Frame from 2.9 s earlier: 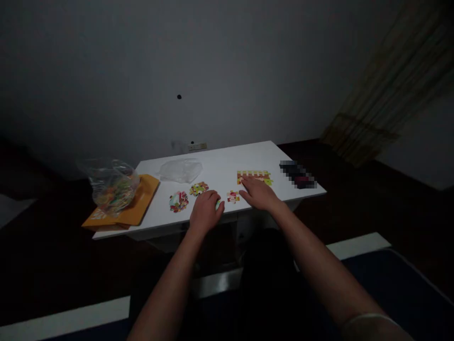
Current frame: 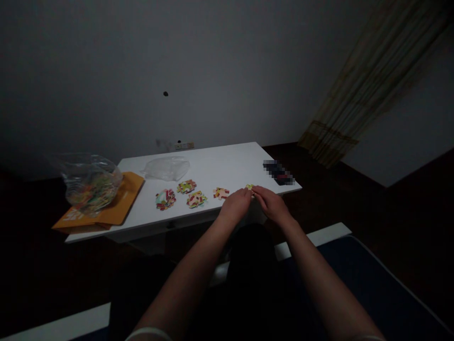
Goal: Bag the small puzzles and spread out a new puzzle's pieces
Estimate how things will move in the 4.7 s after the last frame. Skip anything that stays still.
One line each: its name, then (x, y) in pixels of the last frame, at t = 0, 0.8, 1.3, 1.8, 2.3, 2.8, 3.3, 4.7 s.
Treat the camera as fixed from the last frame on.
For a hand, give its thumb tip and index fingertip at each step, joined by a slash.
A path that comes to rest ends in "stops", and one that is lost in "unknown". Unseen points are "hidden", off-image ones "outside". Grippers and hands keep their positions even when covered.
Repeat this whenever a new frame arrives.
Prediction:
yellow assembled puzzle section: (250, 189) (262, 194) (245, 196) (240, 199) (234, 203) (227, 207) hidden hidden
small orange and red puzzle stack: (221, 193) (221, 193) (221, 193) (221, 193) (214, 198) (226, 205) hidden hidden
cream and red puzzle stack: (196, 199) (196, 199) (196, 199) (199, 204) (201, 210) (201, 199) (211, 198) (212, 154)
clear plastic bag for small puzzles: (167, 169) (167, 169) (167, 169) (167, 169) (167, 169) (167, 169) (167, 169) (190, 162)
left hand: (246, 198)/(251, 193) (254, 200)/(258, 195) (243, 207)/(246, 194) (209, 212)/(210, 198) (202, 220)/(208, 212) (199, 199)/(201, 192) (195, 196)/(206, 190) (180, 163)/(189, 150)
right hand: (255, 196)/(251, 188) (270, 191)/(265, 183) (250, 201)/(244, 191) (243, 207)/(233, 202) (212, 200)/(206, 194) (222, 209)/(221, 200) (210, 191)/(211, 188) (203, 149)/(207, 147)

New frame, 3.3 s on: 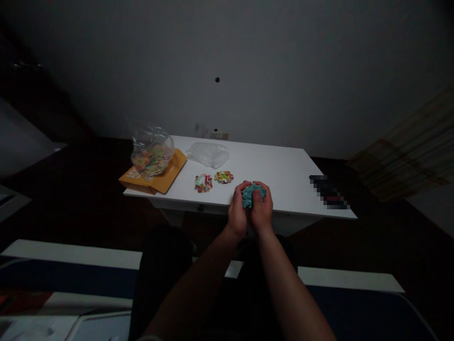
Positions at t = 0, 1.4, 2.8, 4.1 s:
cream and red puzzle stack: (253, 195) (268, 150) hidden hidden
yellow-green multicolored puzzle stack: (224, 177) (224, 177) (217, 184) hidden
clear plastic bag for small puzzles: (209, 154) (234, 152) (216, 146) (223, 154)
left hand: (238, 188)/(248, 185) (227, 151)/(238, 140) (206, 145)/(211, 138) (213, 147)/(219, 139)
right hand: (255, 188)/(253, 185) (263, 142)/(264, 142) (216, 190)/(213, 182) (201, 190)/(199, 183)

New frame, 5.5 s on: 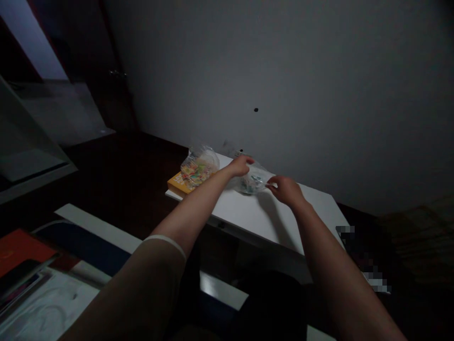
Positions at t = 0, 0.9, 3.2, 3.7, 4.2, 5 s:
clear plastic bag for small puzzles: (250, 179) (268, 226) (215, 155) stops
clear plastic bag for green puzzle: (199, 165) (207, 163) (245, 200) (282, 203) (279, 204) (276, 205)
pile of green puzzle pieces: (199, 171) hidden hidden (299, 212) (291, 209) (287, 210)
left hand: (246, 170)/(255, 164) (219, 171)/(210, 145) (245, 213)/(245, 199) (285, 202)/(285, 199) (266, 200)/(262, 187) (269, 216)/(268, 189)
right hand: (267, 186)/(267, 186) (282, 208)/(287, 202) (263, 216)/(262, 206) (289, 214)/(287, 205) (288, 212)/(289, 207) (283, 214)/(286, 207)

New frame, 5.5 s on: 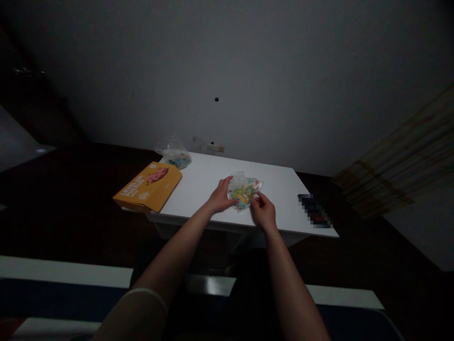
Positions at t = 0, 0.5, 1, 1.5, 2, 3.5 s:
clear plastic bag for green puzzle: (245, 191) (245, 191) (245, 192) (246, 192) (249, 193) (258, 169)
left hand: (237, 202)/(233, 178) (236, 198)/(237, 191) (239, 209)/(238, 190) (240, 207)/(238, 190) (232, 193)/(230, 190) (231, 197)/(233, 190)
right hand: (251, 199)/(254, 192) (245, 204)/(252, 203) (246, 205)/(252, 205) (248, 204)/(253, 203) (260, 194)/(260, 191) (268, 155)/(269, 153)

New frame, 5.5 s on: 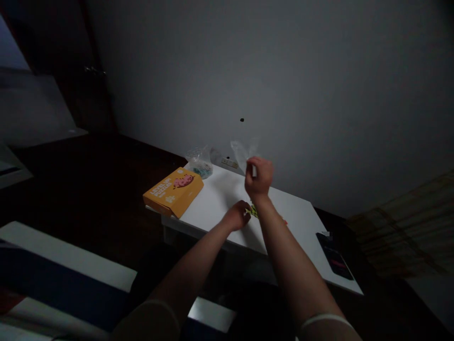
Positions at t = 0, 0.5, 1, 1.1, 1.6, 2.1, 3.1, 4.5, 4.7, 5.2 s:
clear plastic bag for green puzzle: (243, 155) (217, 186) stops
pile of green puzzle pieces: (253, 211) (271, 216) (269, 215) (268, 213) (277, 216) (272, 214) (271, 215) (269, 216) (271, 216) (266, 212)
left hand: (253, 212)/(252, 208) (256, 210)/(254, 204) (264, 226)/(267, 199) (264, 224)/(266, 201) (272, 215)/(279, 209) (264, 204)/(266, 200) (254, 195)/(250, 189) (273, 222)/(271, 214) (272, 212)/(268, 211) (264, 193)/(261, 197)
right hand: (250, 165)/(245, 162) (247, 213)/(241, 209) (266, 227)/(273, 211) (266, 225)/(271, 211) (278, 220)/(278, 212) (286, 216)/(284, 213) (295, 215)/(293, 218) (275, 224)/(278, 211) (268, 226)/(276, 212) (276, 222)/(277, 217)

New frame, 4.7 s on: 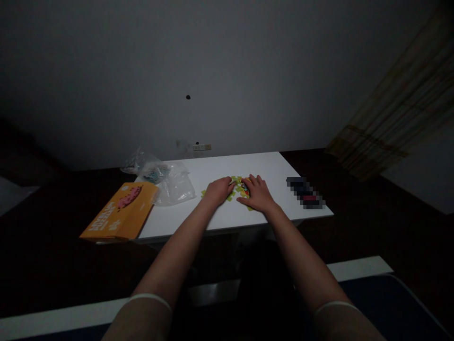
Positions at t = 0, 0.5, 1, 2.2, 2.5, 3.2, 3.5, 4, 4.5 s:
pile of green puzzle pieces: (237, 189) (230, 187) (231, 187) (237, 190) (243, 190) stops
left hand: (234, 185)/(232, 185) (219, 171)/(220, 175) (220, 172)/(220, 169) (219, 183)/(214, 174) (237, 196)/(229, 182) (227, 192)/(231, 183) (221, 191)/(222, 179) (223, 192)/(223, 176) (223, 187)/(223, 179)
right hand: (238, 199)/(242, 181) (243, 192)/(243, 186) (248, 190)/(244, 185) (258, 180)/(257, 178) (266, 177)/(264, 177) (265, 179)/(263, 177) (262, 178)/(262, 177) stops

